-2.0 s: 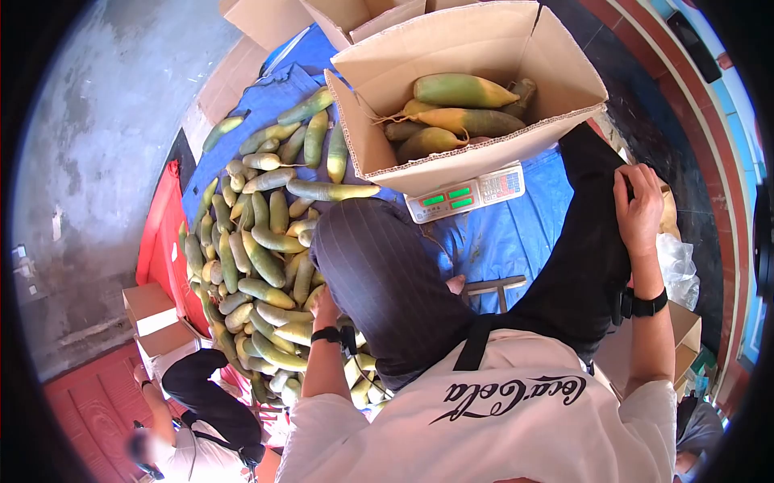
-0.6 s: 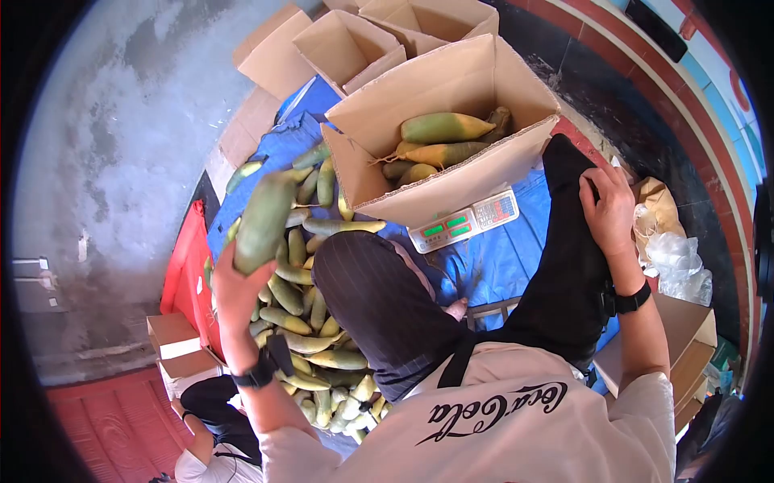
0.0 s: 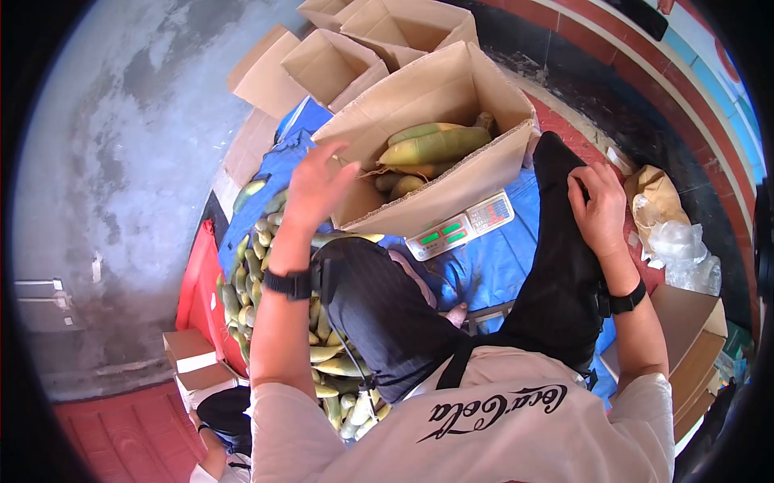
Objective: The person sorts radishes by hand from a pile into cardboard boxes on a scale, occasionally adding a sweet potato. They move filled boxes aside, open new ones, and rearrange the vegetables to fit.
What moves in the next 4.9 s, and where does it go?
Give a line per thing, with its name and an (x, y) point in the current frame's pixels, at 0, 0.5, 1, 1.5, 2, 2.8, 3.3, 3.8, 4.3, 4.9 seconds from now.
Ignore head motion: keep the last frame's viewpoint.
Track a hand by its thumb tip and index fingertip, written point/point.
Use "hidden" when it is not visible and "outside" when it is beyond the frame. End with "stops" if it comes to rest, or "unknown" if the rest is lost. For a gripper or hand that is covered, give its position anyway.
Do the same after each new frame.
empty cardboard box: (671, 331) (671, 331) (671, 331) (671, 331) (671, 331) (668, 353) (671, 343) (726, 234) outside (333, 14)
left hand: (354, 168)/(343, 146) (320, 266)/(311, 252) (311, 290)/(324, 287) (295, 292)/(286, 272) (343, 269)/(318, 238) (357, 265)/(326, 241) (349, 273)/(317, 250) (342, 282)/(311, 256) (337, 289)/(310, 265) (335, 282)/(311, 259)
right hand: (575, 181)/(579, 179) (573, 182)/(576, 178) (569, 181)/(571, 176) (598, 207)/(603, 195) (690, 389)/(703, 393) (672, 409)/(688, 408) (689, 372)/(698, 370) unknown

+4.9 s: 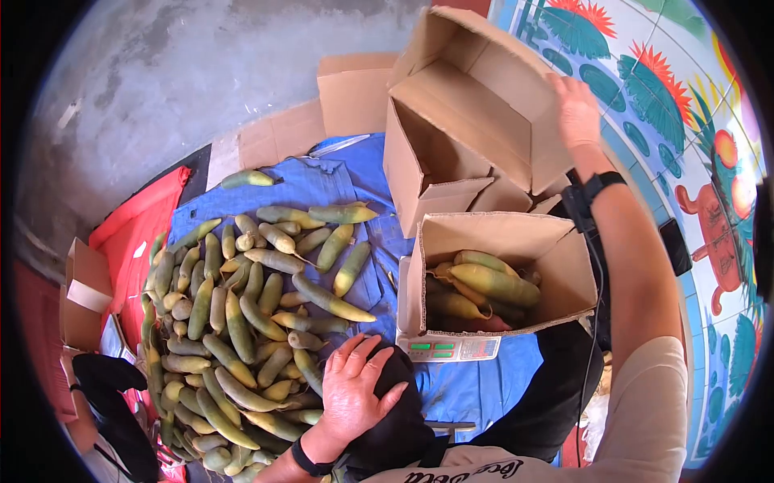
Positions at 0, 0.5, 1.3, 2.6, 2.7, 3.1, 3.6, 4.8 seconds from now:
large green-yellow radish: (496, 284) (496, 284) (496, 284) (572, 397) (572, 421) (566, 473) (584, 480) hidden
cardboard box of radishes: (498, 278) (498, 278) (498, 278) (578, 393) (580, 418) (560, 473) (577, 476) (577, 476)
empty cardboard box: (481, 103) (473, 125) (467, 119) stops
left hand: (401, 385)/(389, 352) (407, 387)/(397, 356) (421, 362)/(407, 340) (555, 377)/(545, 374) (559, 405)/(551, 405) (613, 386)/(595, 384) (327, 315)/(312, 320) (387, 374)/(372, 351)
right hand: (563, 98)/(553, 77) (560, 196)/(559, 174) (603, 292)/(604, 289) (607, 436)/(605, 442) (604, 459)/(602, 462) outside (658, 426)/(659, 424) (553, 185)/(560, 172)

